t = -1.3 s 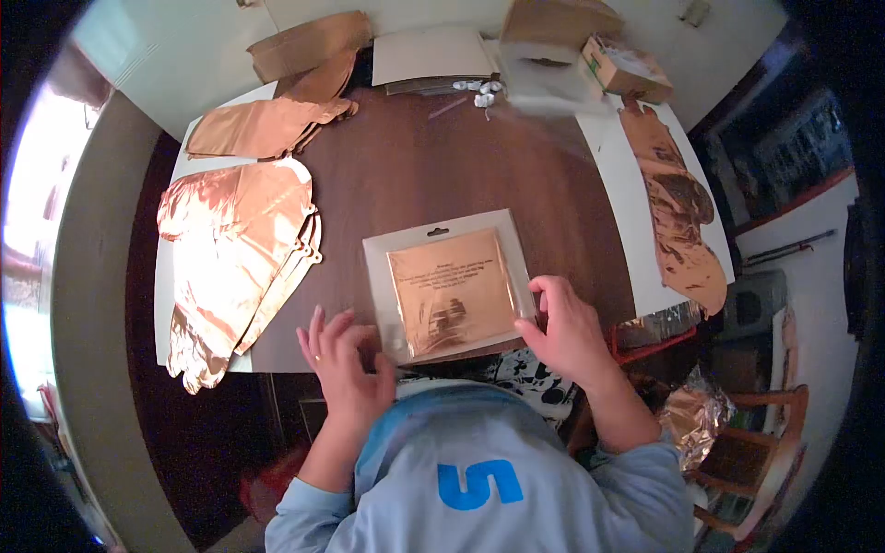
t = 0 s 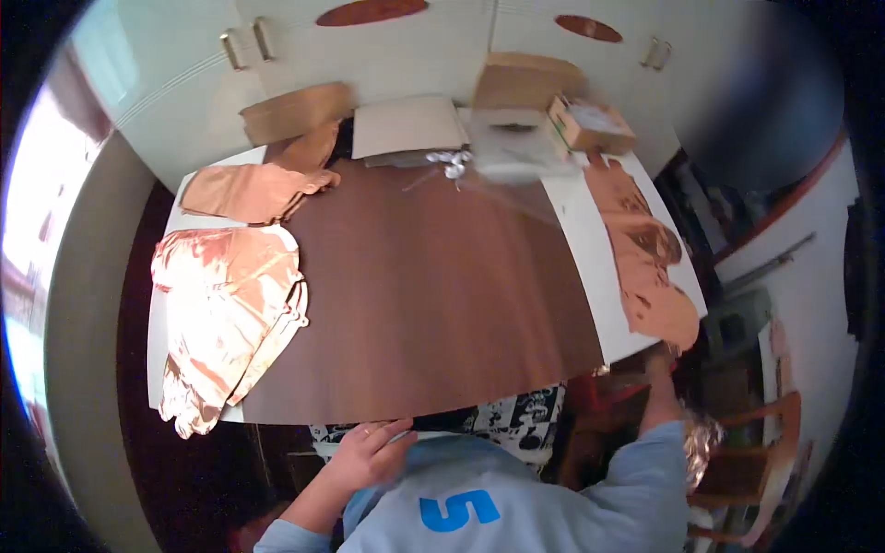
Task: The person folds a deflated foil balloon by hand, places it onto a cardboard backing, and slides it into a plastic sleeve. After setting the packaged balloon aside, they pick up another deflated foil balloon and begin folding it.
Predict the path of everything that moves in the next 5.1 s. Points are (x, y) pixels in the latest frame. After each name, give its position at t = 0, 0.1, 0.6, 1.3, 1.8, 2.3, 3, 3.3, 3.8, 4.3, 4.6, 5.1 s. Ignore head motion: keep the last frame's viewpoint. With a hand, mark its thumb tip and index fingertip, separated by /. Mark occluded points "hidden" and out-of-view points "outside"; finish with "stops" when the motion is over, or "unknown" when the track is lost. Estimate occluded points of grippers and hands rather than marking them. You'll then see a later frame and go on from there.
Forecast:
rose gold letter A foil balloon: (225, 315) (225, 315) (225, 315) (225, 315) (232, 305) (214, 312) (283, 324) (391, 314) (415, 309) (456, 290) stops
long rose gold foil balloon: (643, 256) (643, 256) (643, 256) (643, 256) (643, 256) (643, 256) (643, 256) (643, 256) (643, 256) (634, 240) (634, 244) (625, 236)
left hand: (398, 449)/(411, 436) (388, 449)/(402, 437) (229, 369)/(220, 358) (229, 357)/(218, 343) (225, 347)/(216, 336) (193, 307)/(193, 310) (206, 274)/(198, 266) (206, 272)/(191, 259) (377, 333)/(376, 290) (400, 302)/(396, 269) (408, 306)/(405, 276) (529, 263)/(534, 249)
right hand: (652, 340)/(655, 332) (643, 343)/(646, 338) (559, 245)/(563, 248) (509, 133)/(519, 127) (311, 288)/(319, 286) (218, 316)/(205, 305) (361, 329)/(346, 330) (488, 305)/(463, 303) (490, 313)/(477, 273) (611, 205)/(622, 209) (612, 204)/(619, 211) (622, 200)/(625, 205)

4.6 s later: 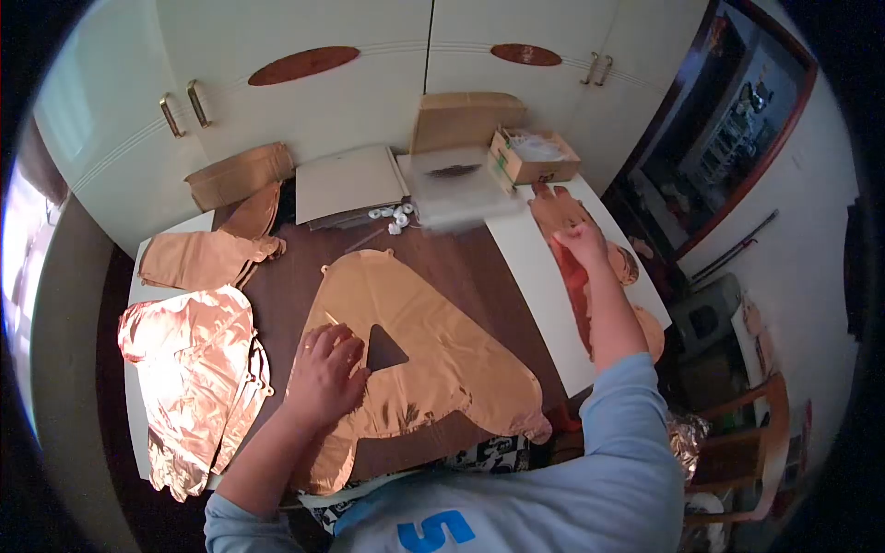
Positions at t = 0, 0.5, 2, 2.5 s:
long rose gold foil balloon: (588, 270) (578, 262) (430, 353) (392, 365)
left hand: (363, 372)/(357, 344) (476, 317)/(480, 301) (340, 367)/(334, 330) (352, 373)/(338, 335)
right hand: (560, 234)/(569, 239) (571, 228)/(574, 232) (388, 274)/(395, 273) (378, 245)/(381, 247)

